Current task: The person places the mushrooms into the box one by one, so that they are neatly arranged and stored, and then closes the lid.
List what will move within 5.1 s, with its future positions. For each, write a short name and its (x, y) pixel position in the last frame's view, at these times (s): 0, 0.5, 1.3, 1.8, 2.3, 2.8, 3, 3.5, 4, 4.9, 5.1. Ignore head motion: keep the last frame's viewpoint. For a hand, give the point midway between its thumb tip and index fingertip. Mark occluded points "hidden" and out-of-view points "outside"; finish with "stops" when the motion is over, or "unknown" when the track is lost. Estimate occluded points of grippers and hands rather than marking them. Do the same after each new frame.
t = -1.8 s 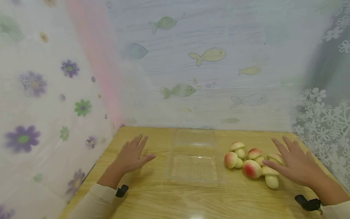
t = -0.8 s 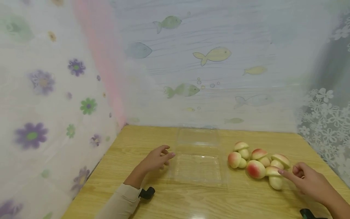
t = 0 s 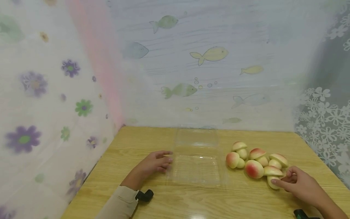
cream toy mushroom with pink-red cap: (274, 177) (274, 177) (271, 161) (249, 147) (229, 138) (213, 139) (208, 140) (195, 144) (186, 152) (182, 157) (182, 157)
right hand: (278, 178) (278, 178) (274, 165) (251, 150) (230, 141) (214, 142) (208, 142) (195, 147) (186, 156) (186, 161) (185, 161)

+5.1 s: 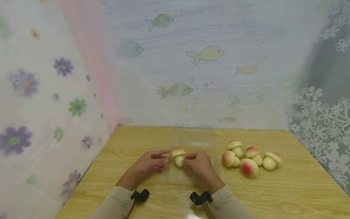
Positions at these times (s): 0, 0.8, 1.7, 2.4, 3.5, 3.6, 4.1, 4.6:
right hand: (182, 160) (182, 160) (184, 159) (192, 156) (245, 148) (249, 148) (256, 153) (255, 158)

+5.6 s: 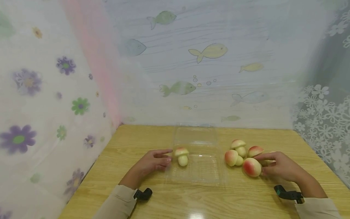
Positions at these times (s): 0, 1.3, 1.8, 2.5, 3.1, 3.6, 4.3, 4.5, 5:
cream toy mushroom with pink-red cap: (253, 167) (252, 166) (252, 164) (247, 156) (236, 145) (231, 138) (216, 140) (213, 141) (207, 145)
right hand: (254, 165) (254, 168) (255, 165) (249, 156) (238, 147) (231, 142) (215, 144) (212, 145) (207, 150)

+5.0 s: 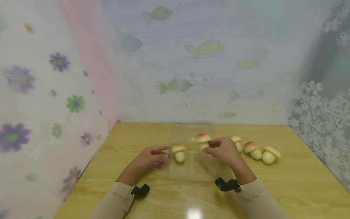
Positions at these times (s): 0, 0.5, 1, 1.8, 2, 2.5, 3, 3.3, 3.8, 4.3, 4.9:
cream toy mushroom with pink-red cap: (203, 142) (200, 144) (196, 147) (194, 150) (193, 151) stops
right hand: (203, 146) (200, 149) (196, 152) (194, 155) (194, 156) (193, 159) (192, 158) (192, 159) (191, 159) (192, 160) (192, 156)

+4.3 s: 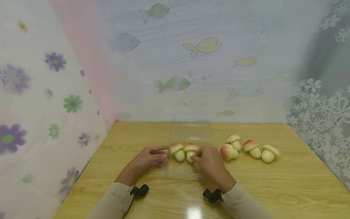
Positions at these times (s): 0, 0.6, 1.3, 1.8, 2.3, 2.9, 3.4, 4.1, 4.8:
right hand: (191, 159) (191, 155) (201, 147) (217, 140) (230, 143) (230, 150) (228, 153) (225, 155) (226, 155)

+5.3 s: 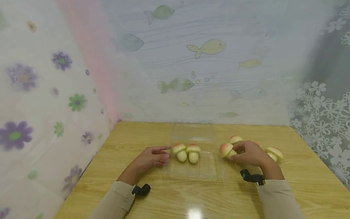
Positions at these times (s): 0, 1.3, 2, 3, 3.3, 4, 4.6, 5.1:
cream toy mushroom with pink-red cap: (227, 151) (228, 143) (222, 140) (211, 147) (209, 150) (209, 153) (208, 161) (208, 159)
right hand: (228, 153) (228, 145) (221, 138) (211, 147) (209, 149) (208, 151) (205, 154) (208, 157)

